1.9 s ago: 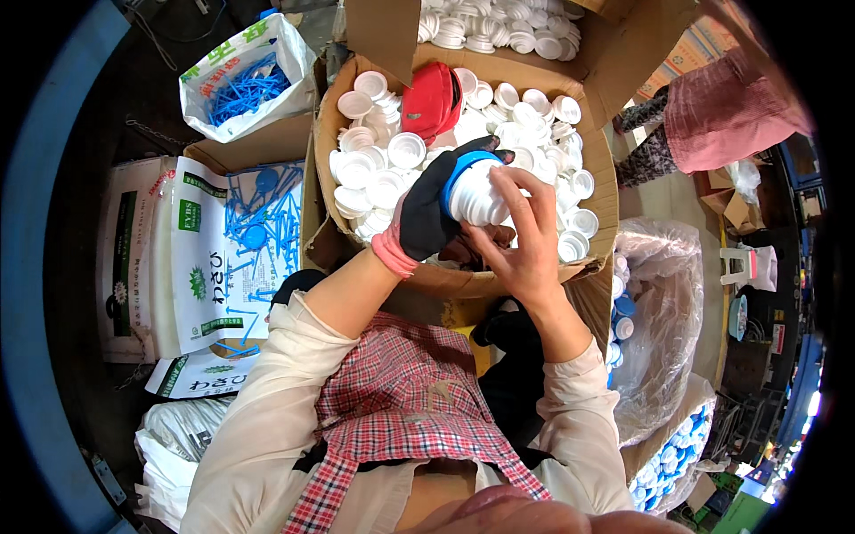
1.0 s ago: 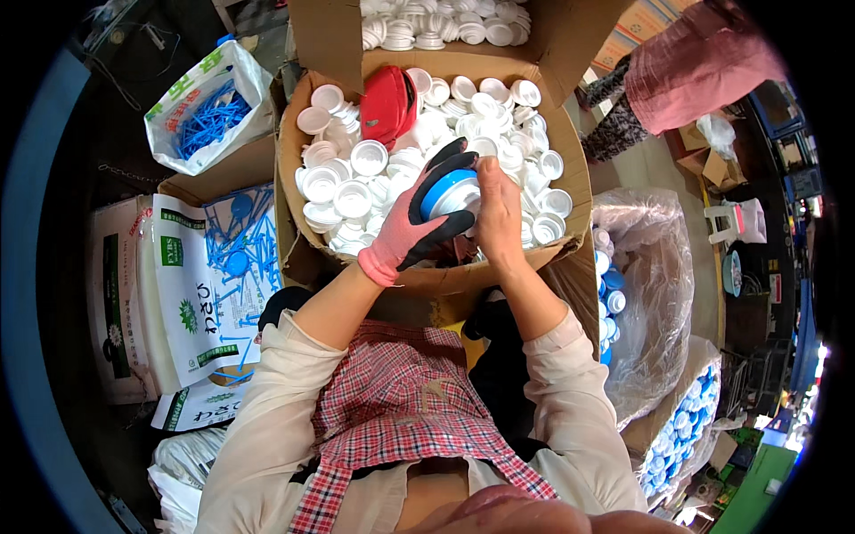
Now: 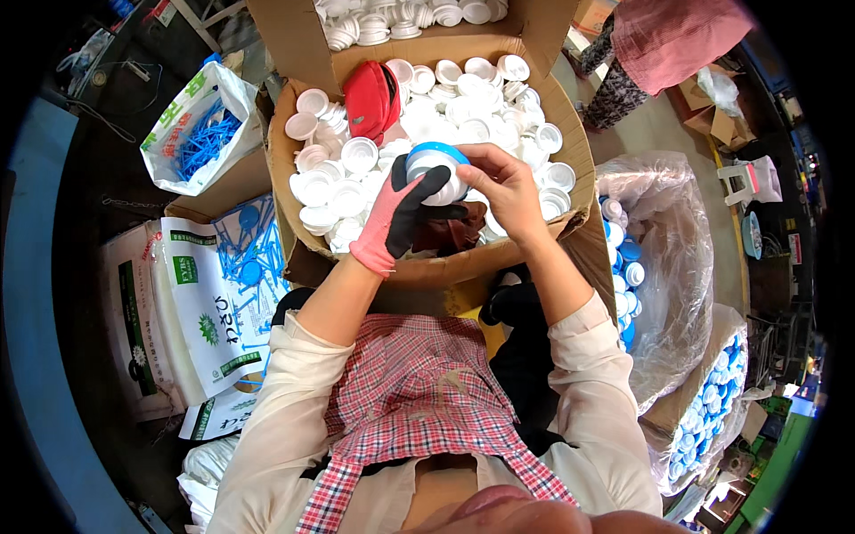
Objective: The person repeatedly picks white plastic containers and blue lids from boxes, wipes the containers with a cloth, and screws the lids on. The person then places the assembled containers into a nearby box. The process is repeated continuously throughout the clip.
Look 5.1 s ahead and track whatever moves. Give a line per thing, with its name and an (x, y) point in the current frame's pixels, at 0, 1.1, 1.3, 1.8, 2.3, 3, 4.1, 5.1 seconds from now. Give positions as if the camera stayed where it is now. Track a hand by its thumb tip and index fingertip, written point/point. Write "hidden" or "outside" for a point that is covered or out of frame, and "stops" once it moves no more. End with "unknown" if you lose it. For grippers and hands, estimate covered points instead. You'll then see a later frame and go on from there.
blue plastic lid: (438, 159) (614, 306) (635, 275) hidden hidden hidden hidden hidden
white ribbed plastic container: (436, 178) (614, 304) (635, 275) hidden hidden hidden hidden hidden
brown cloth: (448, 231) (448, 231) (448, 231) (448, 231) (448, 231) (448, 231) (420, 188) (403, 198)
blue plastic lid: hidden hidden hidden hidden (251, 218) (254, 212) (402, 205) (378, 165)
left hand: (435, 168)/(435, 153) (412, 193)/(425, 179) (390, 165)/(404, 158) (352, 150)/(347, 133) (263, 265)/(239, 264) (269, 214)/(247, 211) (427, 192)/(430, 179) (394, 182)/(365, 138)
right hand: (459, 169)/(454, 153) (612, 291)/(634, 293) (623, 274)/(636, 272) (426, 225)/(426, 191) (433, 234)/(433, 215) (440, 237)/(437, 223) (422, 189)/(421, 170) (423, 204)/(418, 184)

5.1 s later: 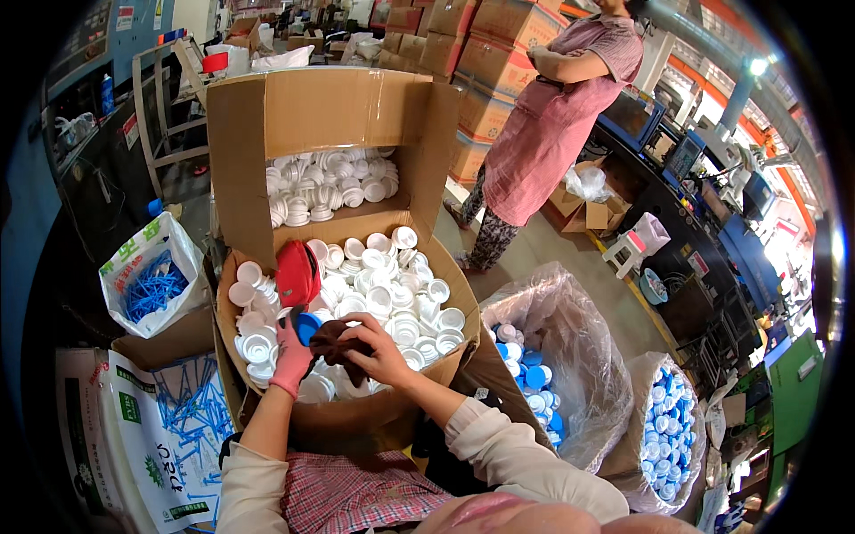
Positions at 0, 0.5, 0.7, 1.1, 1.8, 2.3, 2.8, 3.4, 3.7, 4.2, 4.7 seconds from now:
brown cloth: (338, 346) (344, 352) (342, 350) (327, 365) (302, 363) stops
blue plastic lid: (309, 328) (320, 334) (320, 325) (327, 331) (274, 313) (316, 327) (326, 328) (328, 327) (329, 325) (325, 323) (353, 338)
white ribbed plastic container: hidden hidden hidden hidden (382, 299) (365, 295) (371, 312) (342, 332) (343, 332) (337, 330) (365, 343)
left hand: (321, 343)/(296, 307) (322, 336)/(322, 316) (333, 342)/(335, 330) (297, 315)/(326, 307) (248, 303)/(279, 290) (291, 308)/(326, 303) (310, 308)/(340, 302) (349, 339)/(338, 305) (356, 352)/(335, 302) (346, 338)/(339, 305) (365, 356)/(351, 319)
right hand: (349, 354)/(344, 339) (352, 349)/(349, 335) (350, 348)/(347, 333) (335, 371)/(331, 359) (382, 296)/(394, 282) (377, 300)/(382, 295) (378, 322)/(375, 292) (343, 357)/(347, 312) (342, 356)/(348, 311) (342, 360)/(347, 312) (376, 297)/(363, 325)

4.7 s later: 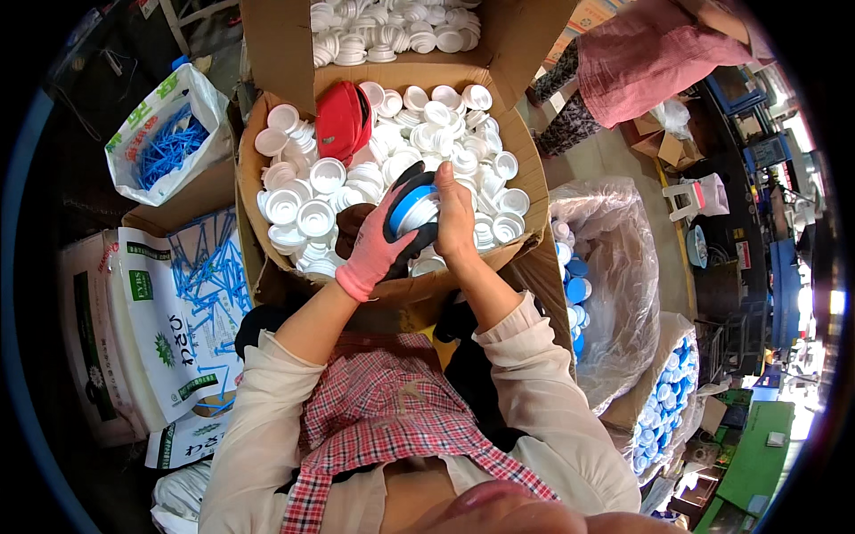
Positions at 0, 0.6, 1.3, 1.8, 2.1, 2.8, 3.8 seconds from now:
blue plastic lid: (410, 208) (418, 196) (382, 189) (392, 196) (386, 190) (392, 189) (417, 195)
white ribbed plastic container: (422, 215) (424, 206) (394, 194) (419, 191) (457, 191) (408, 198) (426, 204)
left hand: (419, 232)/(409, 181) (417, 216)/(408, 189) (397, 200)/(396, 159) (419, 214)/(402, 163) (334, 153)/(398, 142) (413, 207)/(404, 158) (428, 219)/(423, 179)
right hand: (449, 162)/(422, 192) (448, 154)/(433, 184) (386, 222)/(394, 174) (404, 208)/(422, 171) (431, 228)/(467, 167) (407, 230)/(415, 175) (453, 176)/(430, 174)

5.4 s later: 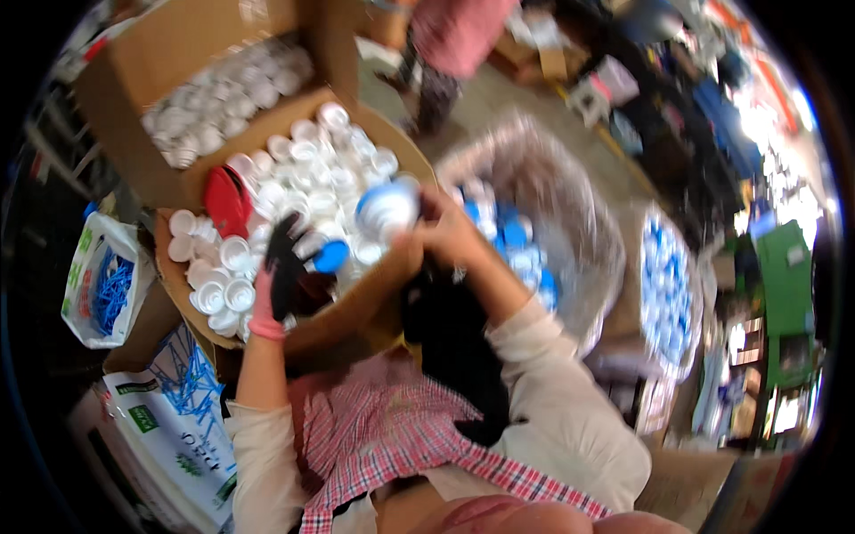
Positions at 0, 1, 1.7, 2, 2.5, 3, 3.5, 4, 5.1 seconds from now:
blue plastic lid: (330, 256) (330, 256) (237, 258) (238, 252) (254, 256) (260, 246) (264, 256) (259, 255) (298, 236)
white ribbed plastic container: hidden hidden hidden (307, 209) (290, 233) (301, 225) (276, 250) (267, 258) (302, 247)
left hand: (309, 269)/(300, 231) (303, 262)/(299, 249) (201, 252)/(236, 225) (199, 249)/(239, 222) (214, 244)/(259, 217) (228, 246)/(252, 215) (234, 245)/(260, 212) (287, 259)/(251, 220) (307, 251)/(288, 216)
right hand: (395, 236)/(403, 199) (399, 222)/(393, 204) (310, 206)/(306, 184) (304, 205)/(310, 197) (300, 233)/(296, 204) (314, 259)/(297, 197) (294, 272)/(268, 224) (290, 280)/(259, 243) (304, 260)/(305, 216)

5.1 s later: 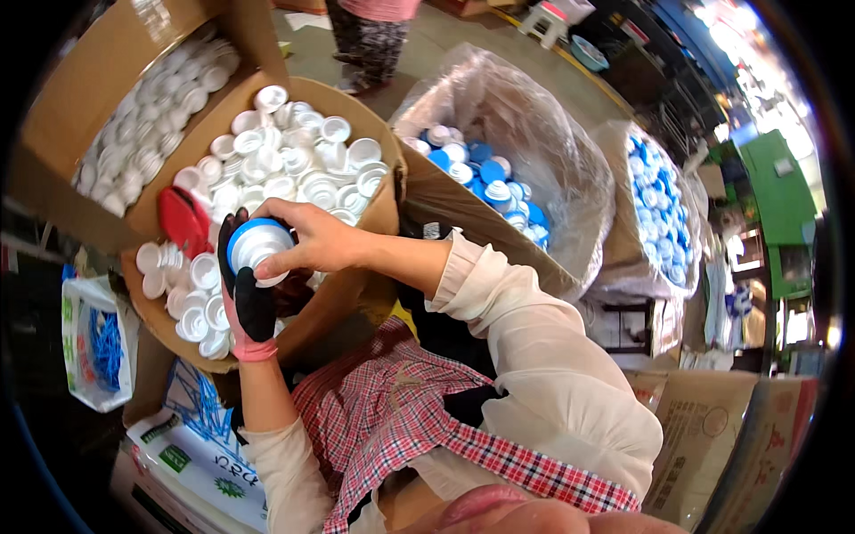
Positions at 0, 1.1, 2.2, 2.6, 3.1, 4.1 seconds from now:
brown cloth: (294, 290) (294, 290) (294, 290) (294, 290) (266, 289) (266, 262)
blue plastic lid: hidden hidden (201, 371) (205, 342) (165, 329) (271, 278)
blue plastic lid: hidden hidden (193, 346) (203, 337) (161, 315) (164, 296)
left hand: (271, 255)/(241, 224) (139, 402)/(129, 373) (212, 366)/(191, 374) (212, 340)/(191, 338) (174, 332)/(143, 316) (248, 252)/(255, 242)
right hand: (267, 270)/(258, 219) (407, 213)/(399, 199) (289, 311)/(265, 289) (293, 311)/(267, 291) (283, 306)/(253, 282) (268, 258)/(249, 251)

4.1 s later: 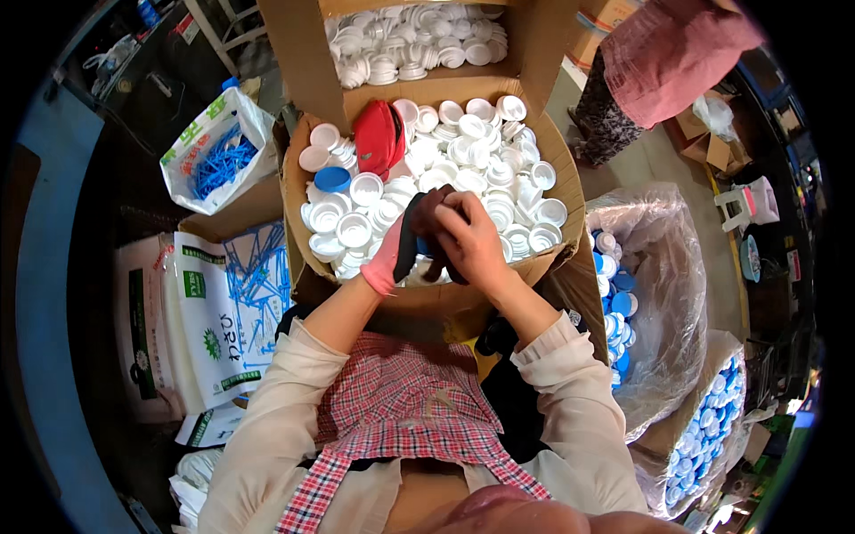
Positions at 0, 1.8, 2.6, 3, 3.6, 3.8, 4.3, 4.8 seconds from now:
brown cloth: (436, 230) (431, 233) (421, 267) stops
blue plastic lid: (422, 243) (391, 240) (411, 245) stops
blue plastic lid: (331, 179) (380, 195) (372, 188) (398, 203) (397, 190) (397, 195) (405, 193) (406, 195)
white ribbed plastic container: hidden hidden (447, 172) (444, 200) (498, 183) (491, 182) (496, 195) (466, 231)
left hand: (428, 210)/(438, 208) (384, 193)/(382, 170) (329, 167)/(387, 157) (354, 168)/(418, 167) (348, 163)/(414, 158) (352, 166)/(419, 162) (358, 161)/(417, 157) (366, 161)/(413, 171)
right hand: (441, 229)/(436, 211) (427, 236)/(425, 215) (468, 189)/(457, 183) (461, 197)/(455, 175) (522, 187)/(504, 165) (518, 188)/(499, 168) (528, 188)/(513, 171) (479, 259)/(461, 216)

